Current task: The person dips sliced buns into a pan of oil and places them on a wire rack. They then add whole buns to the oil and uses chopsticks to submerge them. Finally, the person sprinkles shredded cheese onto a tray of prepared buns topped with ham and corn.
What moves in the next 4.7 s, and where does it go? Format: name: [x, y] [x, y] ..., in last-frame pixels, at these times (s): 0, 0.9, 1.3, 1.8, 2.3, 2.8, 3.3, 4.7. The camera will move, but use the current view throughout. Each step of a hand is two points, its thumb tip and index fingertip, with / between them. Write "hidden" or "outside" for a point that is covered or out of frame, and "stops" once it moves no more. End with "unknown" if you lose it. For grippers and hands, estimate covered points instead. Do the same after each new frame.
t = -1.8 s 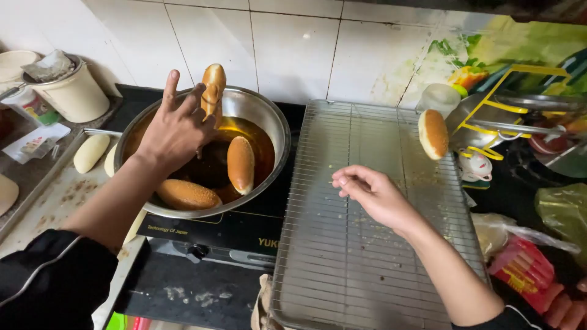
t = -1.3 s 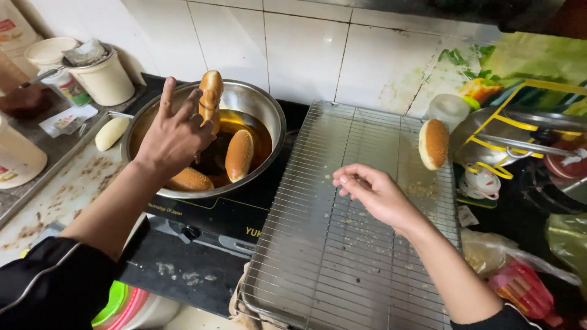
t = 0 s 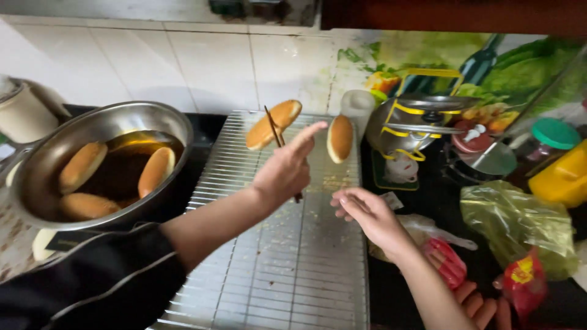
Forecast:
wooden chopsticks: [280, 145] [338, 148] [242, 147] [253, 168] [289, 181] [248, 171] [118, 156] [120, 153]
golden fried bun: [273, 125] [293, 140] [289, 138] [294, 141] [309, 139] stops
golden fried bun: [157, 172] [157, 172] [157, 172] [157, 172] [157, 172] [157, 172] [157, 172] [129, 141]
left hand: [286, 165]/[293, 163] [335, 168]/[328, 160] [252, 150]/[237, 164] [253, 165]/[253, 178] [289, 177]/[298, 201] [241, 168]/[244, 197] [122, 150]/[129, 158] [127, 172]/[121, 166]
right hand: [341, 198]/[334, 195] [359, 199]/[350, 199] [332, 195]/[323, 196] [327, 192]/[317, 193] [333, 191]/[324, 193] [337, 189]/[328, 190] [264, 186]/[258, 188] [229, 188]/[226, 188]

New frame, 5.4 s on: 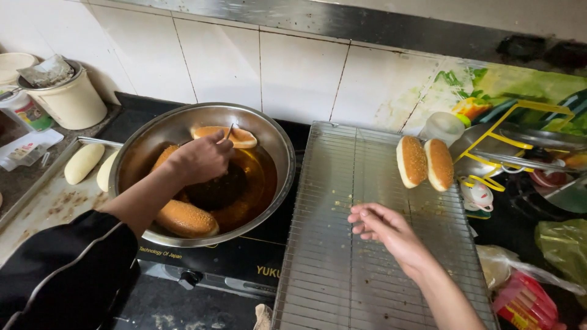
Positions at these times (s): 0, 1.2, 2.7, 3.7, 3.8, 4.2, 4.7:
wooden chopsticks: [227, 139] [230, 138] [218, 157] stops
golden fried bun: [225, 137] [239, 122] [228, 130] [232, 126] stops
left hand: [215, 161]/[220, 157] [217, 157]/[227, 153] [234, 173]/[229, 159] [233, 170]/[230, 158] [230, 169]/[231, 158] [228, 171]/[229, 159] [233, 170]/[229, 157]
right hand: [362, 214]/[350, 212] [364, 219]/[353, 218] [369, 221]/[355, 223] [373, 221]/[359, 223] stops

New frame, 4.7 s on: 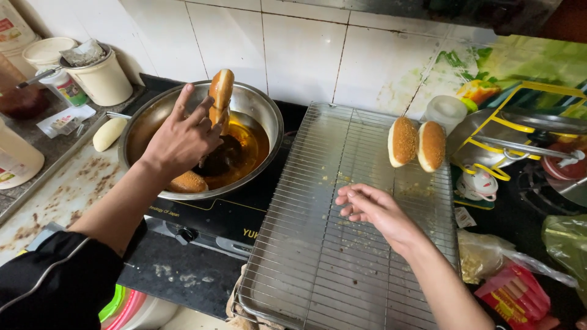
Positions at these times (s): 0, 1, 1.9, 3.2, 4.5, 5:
wooden chopsticks: [210, 126] [211, 126] [346, 130] [334, 171] [293, 179] [106, 143]
golden fried bun: [220, 97] [220, 97] [337, 111] [362, 137] [371, 140] [371, 140]
left hand: [221, 141]/[219, 129] [222, 140]/[219, 128] [347, 154]/[353, 155] [341, 169]/[324, 186] [308, 157]/[298, 187] [120, 131]/[117, 159]
right hand: [349, 191]/[338, 194] [352, 190]/[341, 193] [408, 210]/[395, 207] [408, 211]/[393, 212] [389, 206]/[376, 205] [334, 199]/[323, 199]

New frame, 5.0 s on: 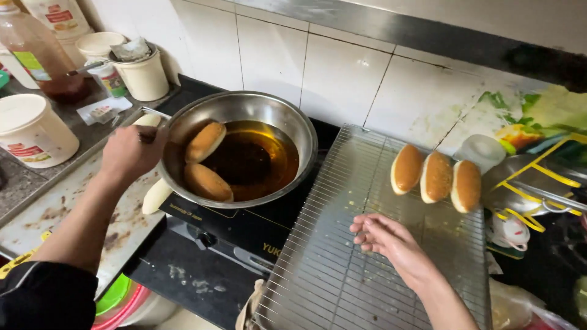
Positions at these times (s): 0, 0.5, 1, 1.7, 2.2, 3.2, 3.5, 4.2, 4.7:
wooden chopsticks: [151, 138] [174, 143] [209, 137] [232, 132] [249, 127] [247, 114] [247, 112] [243, 129] [247, 133]
golden fried bun: [205, 142] [215, 143] [232, 141] [248, 130] [252, 126] [251, 113] [255, 109] [259, 100] [258, 109]
left hand: [166, 128]/[158, 154] [179, 133]/[173, 151] [221, 134]/[197, 149] [244, 146]/[237, 146] [245, 158]/[243, 147] [246, 133]/[245, 128] [243, 133]/[240, 131] [255, 142]/[256, 130] [259, 147]/[257, 135]

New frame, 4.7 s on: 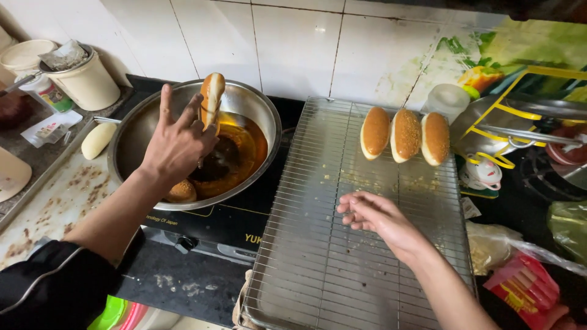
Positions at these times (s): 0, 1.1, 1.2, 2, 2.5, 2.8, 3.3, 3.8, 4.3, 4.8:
wooden chopsticks: [202, 128] [200, 125] [200, 124] [201, 122] [201, 124] [203, 122] [217, 99] [347, 127] [360, 131] [381, 113]
golden fried bun: [211, 100] [209, 97] [208, 96] [207, 93] [209, 94] [210, 91] [218, 67] [329, 106] [324, 127] [330, 121]
left hand: [218, 141]/[214, 129] [217, 140]/[212, 128] [216, 141]/[212, 128] [216, 138]/[211, 127] [217, 138]/[212, 127] [220, 136]/[214, 125] [223, 125]/[224, 115] [341, 148]/[339, 151] [377, 158]/[361, 142] [401, 131]/[400, 126]
right hand: [352, 199]/[340, 202] [357, 199]/[343, 203] [356, 199]/[343, 203] [359, 197]/[345, 201] [358, 199]/[346, 202] [359, 198]/[346, 202] [367, 199]/[354, 202] [404, 209]/[389, 210] [440, 225]/[423, 224] [423, 216]/[406, 218]

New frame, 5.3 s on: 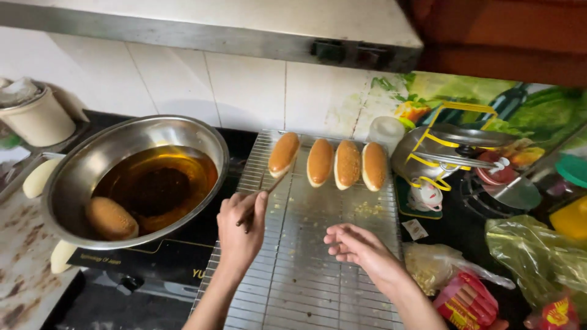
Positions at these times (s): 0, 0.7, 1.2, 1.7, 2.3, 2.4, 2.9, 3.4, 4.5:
wooden chopsticks: [263, 196] [274, 202] [264, 204] [37, 193] [65, 199] [74, 195] [98, 196] [123, 174] [155, 145]
golden fried bun: [112, 218] [112, 218] [112, 218] [112, 218] [104, 215] [109, 211] [127, 183] [149, 160] [165, 145]
left hand: [263, 195]/[264, 205] [280, 202]/[283, 196] [260, 206]/[271, 206] [45, 180]/[51, 199] [71, 186]/[49, 216] [79, 184]/[63, 208] [121, 194]/[117, 203] [144, 172]/[136, 177] [155, 164]/[156, 158]
right hand: [339, 232]/[328, 232] [335, 234]/[324, 233] [328, 231]/[317, 232] [304, 233]/[294, 232] [286, 230]/[276, 230] [286, 230]/[277, 231] [284, 232]/[275, 233] [291, 236]/[283, 237] [298, 233]/[291, 234]

